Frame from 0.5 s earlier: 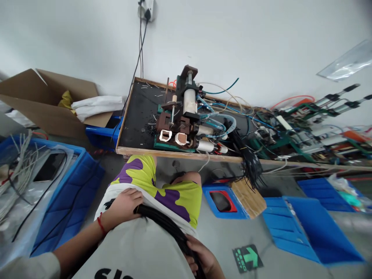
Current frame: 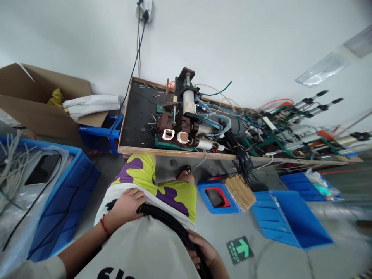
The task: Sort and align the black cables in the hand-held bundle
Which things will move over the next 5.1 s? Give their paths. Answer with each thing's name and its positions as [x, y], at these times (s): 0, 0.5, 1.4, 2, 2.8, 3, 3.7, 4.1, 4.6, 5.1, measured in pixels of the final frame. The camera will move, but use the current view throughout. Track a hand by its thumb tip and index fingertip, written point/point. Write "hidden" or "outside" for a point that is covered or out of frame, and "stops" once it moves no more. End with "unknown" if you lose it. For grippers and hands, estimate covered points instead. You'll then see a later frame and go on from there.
bundle of black cables: [167, 220] [167, 220] [168, 212] [167, 210] [195, 187] [198, 186] [173, 163] [147, 150] [145, 145] [162, 145]
single black cable: hidden hidden hidden hidden hidden hidden hidden hidden [169, 138] [187, 153]
left hand: [143, 211]/[142, 206] [143, 209]/[143, 205] [144, 200]/[146, 197] [142, 202]/[145, 199] unknown
right hand: [189, 234]/[182, 240] [189, 235]/[185, 246] [193, 222]/[177, 229] [196, 225]/[180, 223] [209, 191]/[203, 184] [215, 184]/[207, 188] [168, 173]/[164, 169] [169, 162]/[173, 173] [167, 137]/[162, 146] [186, 152]/[185, 163]

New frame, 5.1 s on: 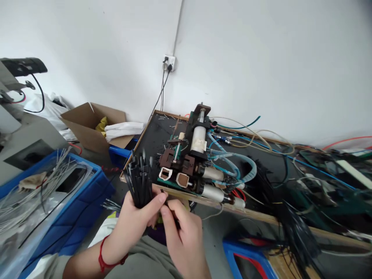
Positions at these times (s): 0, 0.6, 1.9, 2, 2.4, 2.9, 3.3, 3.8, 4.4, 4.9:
bundle of black cables: [141, 190] [138, 170] [142, 166] [142, 166] [141, 167] [135, 171] [132, 173] [139, 181] [134, 184] [142, 187]
single black cable: [169, 206] [178, 194] [179, 180] [179, 180] [176, 180] [173, 183] [170, 187] [167, 190] [177, 228] [163, 219]
left hand: [163, 193]/[160, 195] [155, 168]/[153, 171] [159, 168]/[154, 171] [160, 167]/[154, 171] [159, 168]/[153, 172] [154, 171]/[150, 174] [152, 174]/[148, 176] [160, 183]/[157, 186] [154, 185]/[151, 188] [158, 191]/[157, 193]
right hand: [166, 205]/[163, 219] [176, 202]/[170, 219] [178, 188]/[172, 199] [177, 189]/[172, 199] [175, 188]/[170, 198] [174, 188]/[167, 198] [172, 187]/[167, 197] [170, 187]/[166, 197] [186, 231]/[185, 240] unknown

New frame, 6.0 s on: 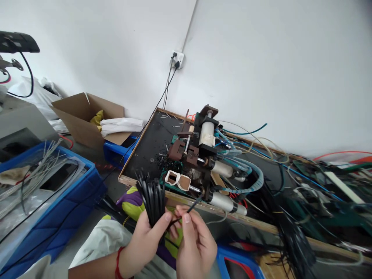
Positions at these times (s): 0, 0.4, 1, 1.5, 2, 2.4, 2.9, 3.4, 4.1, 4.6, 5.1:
bundle of black cables: [154, 203] [147, 199] [133, 189] [136, 184] [134, 186] [133, 189] [139, 191] [151, 202] [151, 192] [146, 179] [150, 179]
single black cable: [187, 212] [167, 211] [179, 210] [178, 200] [177, 200] [176, 199] [177, 211] hidden hidden hidden hidden
single black cable: hidden hidden hidden hidden hidden hidden hidden hidden [172, 210] [184, 203] [182, 196]
left hand: [171, 212]/[170, 218] [168, 206]/[163, 209] [153, 187]/[151, 182] [146, 186]/[151, 186] [150, 188]/[149, 188] [154, 189]/[149, 206] [160, 197]/[154, 206] [171, 211]/[165, 216] [172, 201]/[167, 205] [168, 181]/[162, 190] [171, 181]/[161, 191]
right hand: [186, 215]/[181, 212] [168, 222]/[161, 224] [180, 220]/[171, 233] [181, 203]/[175, 216] [180, 202]/[175, 216] [178, 202]/[172, 214] [179, 220]/[167, 227] unknown

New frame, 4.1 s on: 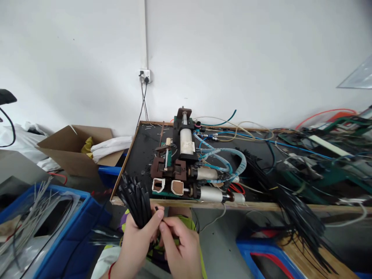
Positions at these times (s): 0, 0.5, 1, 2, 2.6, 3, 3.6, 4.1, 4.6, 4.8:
bundle of black cables: [138, 205] [126, 194] [127, 192] [123, 191] [131, 198] [137, 205] [125, 206] [134, 201] [127, 196] [125, 194]
single black cable: [161, 218] [173, 207] [170, 200] [166, 200] [163, 208] [195, 256] hidden hidden hidden hidden
single black cable: hidden hidden hidden hidden hidden hidden [189, 212] [162, 210] [166, 213] [170, 205]
left hand: [160, 209]/[158, 214] [149, 190]/[146, 200] [150, 188]/[144, 202] [145, 190]/[141, 191] [150, 197]/[149, 216] [157, 208]/[159, 220] [150, 206]/[154, 218] [156, 203]/[151, 194] [152, 193]/[145, 190] [148, 191]/[143, 191]
right hand: [162, 222]/[158, 232] [177, 213]/[172, 227] [172, 202]/[169, 214] [169, 202]/[164, 212] [165, 213]/[154, 228] [197, 239]/[200, 264] [192, 209]/[183, 213] [164, 214]/[157, 216] [171, 220]/[162, 238] [174, 209]/[168, 222]

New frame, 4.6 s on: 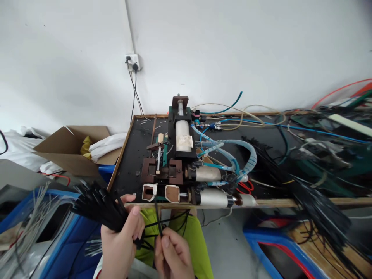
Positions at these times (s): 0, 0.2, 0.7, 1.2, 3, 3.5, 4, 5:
bundle of black cables: [107, 211] [104, 210] [103, 208] [106, 208] hidden [113, 230] [115, 220] [113, 219]
single black cable: [159, 223] [164, 214] [160, 208] [158, 207] hidden hidden hidden hidden
single black cable: hidden hidden hidden hidden hidden [191, 236] [181, 229] [190, 236]
left hand: [138, 204]/[132, 200] [133, 202]/[129, 201] [127, 201]/[129, 200] [129, 203]/[131, 214] unknown
right hand: [164, 233]/[155, 254] [168, 219]/[161, 236] [162, 209]/[158, 225] [161, 209]/[157, 225] unknown

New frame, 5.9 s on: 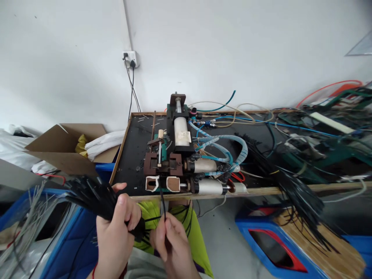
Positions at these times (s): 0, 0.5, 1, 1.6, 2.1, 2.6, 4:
bundle of black cables: [100, 200] [95, 200] [98, 199] [99, 198] [111, 204] [132, 210] [91, 203]
single black cable: [163, 209] [163, 198] [161, 198] [160, 199] [166, 218] hidden hidden
single black cable: hidden hidden hidden hidden hidden [159, 210] [161, 198]
left hand: [126, 191]/[125, 187] [125, 189]/[123, 198] [124, 192]/[124, 196] [127, 193]/[125, 203] [136, 200]/[134, 206] [158, 216]/[156, 223] [123, 189]/[119, 185]
right hand: [167, 216]/[161, 237] [165, 202]/[160, 215] [163, 202]/[159, 213] [161, 202]/[158, 214] [169, 227]/[158, 238] [160, 217]/[155, 219] [164, 202]/[162, 215]

